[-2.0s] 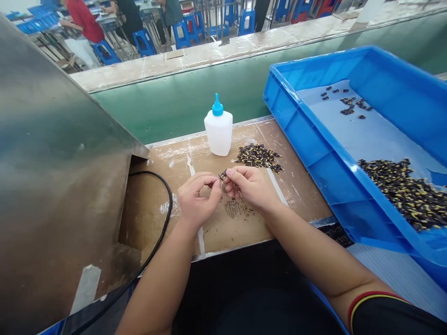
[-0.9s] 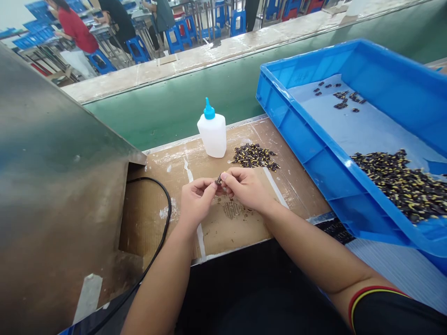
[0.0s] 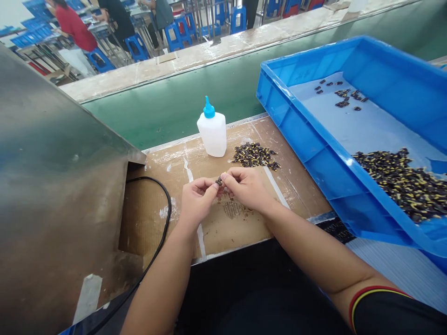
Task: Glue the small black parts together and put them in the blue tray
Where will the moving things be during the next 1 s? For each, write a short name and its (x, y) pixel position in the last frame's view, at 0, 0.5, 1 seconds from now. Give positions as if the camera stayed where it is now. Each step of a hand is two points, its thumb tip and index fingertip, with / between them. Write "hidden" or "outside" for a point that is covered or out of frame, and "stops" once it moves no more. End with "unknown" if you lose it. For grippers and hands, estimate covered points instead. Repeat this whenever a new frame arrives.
left hand: (220, 184)/(220, 189) (216, 183)/(219, 185) (211, 180)/(215, 180)
right hand: (222, 176)/(226, 190) (223, 177)/(221, 179) (220, 182)/(218, 179)

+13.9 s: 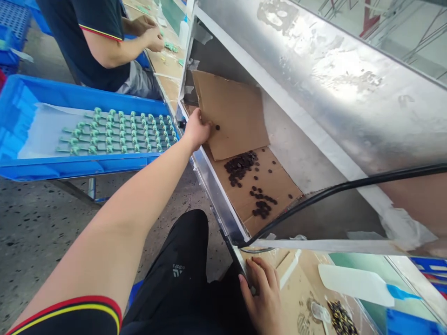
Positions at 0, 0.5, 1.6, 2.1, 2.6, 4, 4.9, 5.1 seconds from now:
bunch of small black discs: (262, 202) (262, 202) (262, 202) (262, 202) (262, 202) (257, 182) (251, 168) (250, 168)

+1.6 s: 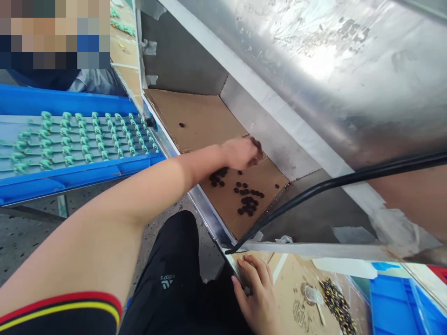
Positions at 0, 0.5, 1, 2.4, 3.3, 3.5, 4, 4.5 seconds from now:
bunch of small black discs: (248, 199) (248, 199) (248, 199) (240, 180) (230, 166) stops

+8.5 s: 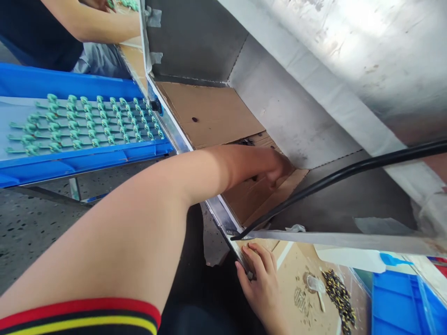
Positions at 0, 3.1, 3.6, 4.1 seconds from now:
flat brown cardboard sheet: (210, 114) (208, 99) stops
left hand: (267, 186)/(273, 184) (203, 133)/(204, 136) (207, 132)/(205, 134) (210, 143)/(210, 133)

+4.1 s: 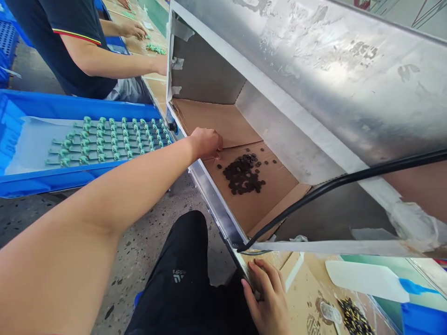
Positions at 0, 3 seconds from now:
left hand: (218, 158)/(219, 149) (259, 180)/(262, 173)

